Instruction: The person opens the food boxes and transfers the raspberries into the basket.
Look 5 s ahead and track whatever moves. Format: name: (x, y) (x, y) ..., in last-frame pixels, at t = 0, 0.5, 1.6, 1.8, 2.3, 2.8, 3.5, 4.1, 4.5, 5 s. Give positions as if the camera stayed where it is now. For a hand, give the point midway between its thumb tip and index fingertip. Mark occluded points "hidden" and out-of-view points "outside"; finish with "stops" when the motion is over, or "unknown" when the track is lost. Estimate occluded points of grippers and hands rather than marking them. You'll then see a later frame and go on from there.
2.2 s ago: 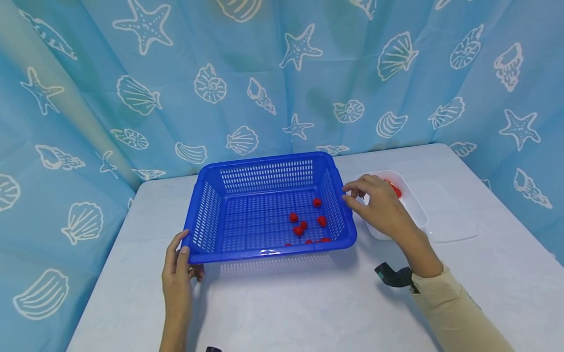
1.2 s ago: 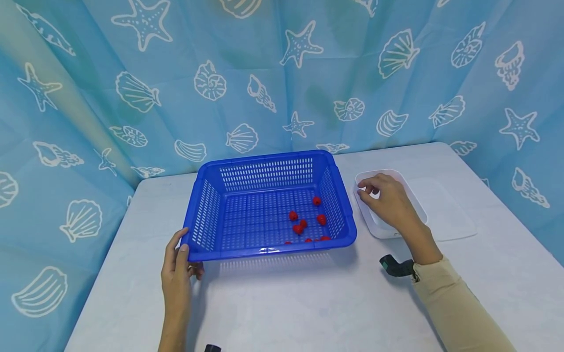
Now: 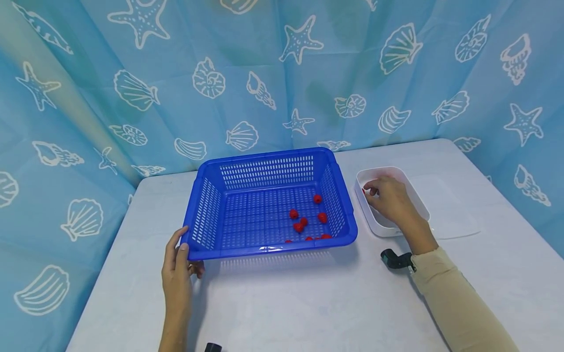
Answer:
red raspberry: (373, 191) (372, 190) (368, 189) (369, 189) (368, 185) (365, 184) (362, 183) (358, 182) (355, 182) (349, 186)
right hand: (367, 191) (367, 190) (369, 190) (370, 190) (370, 187) (367, 186) (364, 183) (361, 182) (357, 185) (351, 189)

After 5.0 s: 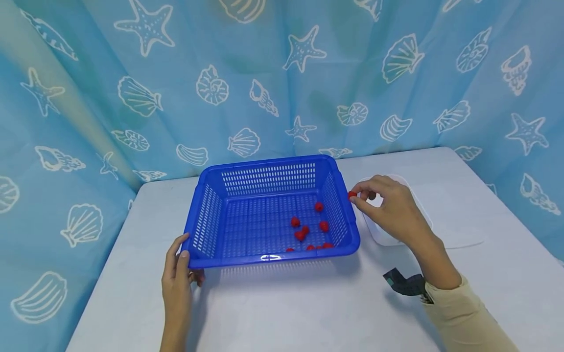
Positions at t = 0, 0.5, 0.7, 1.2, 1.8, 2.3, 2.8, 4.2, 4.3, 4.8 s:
red raspberry: (352, 195) (317, 226) stops
red raspberry: hidden hidden hidden (390, 197) (390, 197) (390, 197) (392, 200) (381, 197) (379, 196) (372, 191)
right hand: (353, 197) (349, 200) (354, 197) (385, 183) (392, 189) (386, 202) (387, 202) (384, 198) (383, 196) (376, 193)

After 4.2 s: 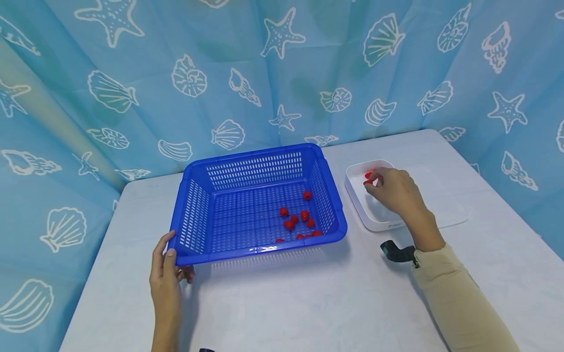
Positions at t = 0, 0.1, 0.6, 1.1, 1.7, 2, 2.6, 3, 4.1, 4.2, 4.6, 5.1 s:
red raspberry: (368, 182) (366, 181) (359, 177) (344, 182) (336, 188) (333, 185) (327, 193) (316, 226) stops
red raspberry: (368, 175) (368, 175) (368, 175) (368, 175) (368, 175) (368, 175) (368, 175) (368, 175) (368, 175) (368, 175) (360, 186) (358, 186)
right hand: (371, 184) (370, 182) (362, 178) (347, 185) (338, 191) (334, 188) (329, 194) (334, 189) (372, 177) (370, 178) (368, 184) (364, 187)

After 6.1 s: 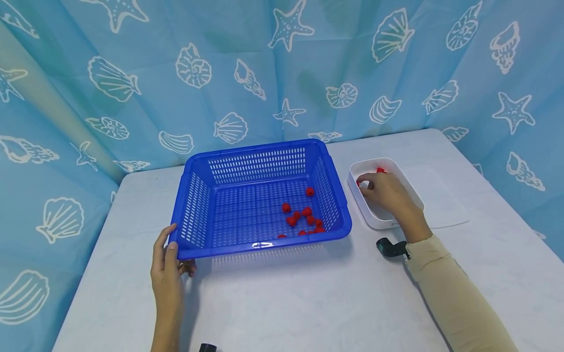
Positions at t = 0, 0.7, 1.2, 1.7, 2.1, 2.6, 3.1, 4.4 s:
red raspberry: (360, 184) (363, 179) (357, 172) (346, 176) (342, 179) (324, 208) hidden hidden
right hand: (361, 187) (368, 182) (362, 175) (351, 179) (347, 181) (349, 182) (389, 163) (385, 188)

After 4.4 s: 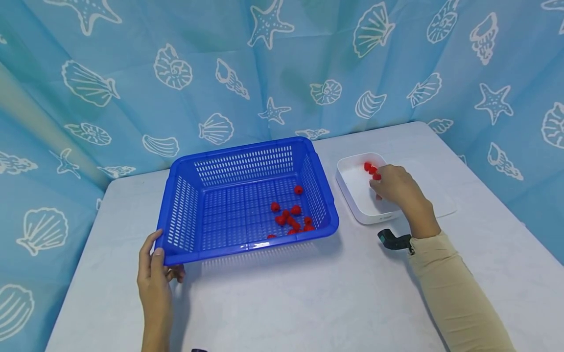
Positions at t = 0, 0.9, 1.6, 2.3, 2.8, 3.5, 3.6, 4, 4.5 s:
red raspberry: (376, 177) hidden (366, 188) (361, 176) (354, 172) (344, 174) (341, 175) (336, 180) (294, 213)
right hand: (373, 183) (368, 180) (367, 190) (363, 177) (358, 174) (348, 177) (346, 178) (339, 183) (335, 186)

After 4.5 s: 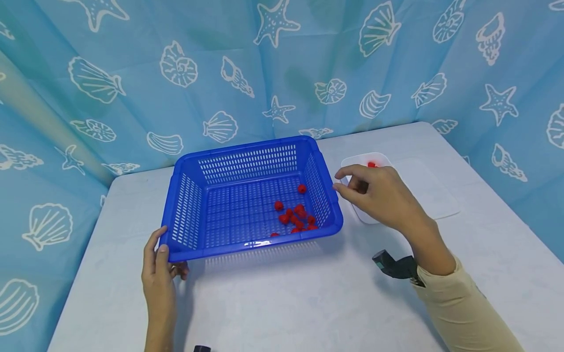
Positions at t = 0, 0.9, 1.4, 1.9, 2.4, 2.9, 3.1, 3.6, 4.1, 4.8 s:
red raspberry: (375, 170) (375, 170) (375, 170) (375, 170) (368, 174) (364, 175) (364, 175) (364, 177) (364, 175) (365, 170)
red raspberry: (371, 164) (371, 164) (371, 164) (371, 164) (361, 169) (352, 180) stops
right hand: (339, 185) (370, 170) (371, 177) (371, 178) (370, 178) (368, 179) (368, 178) (367, 180) (366, 179) (367, 174)

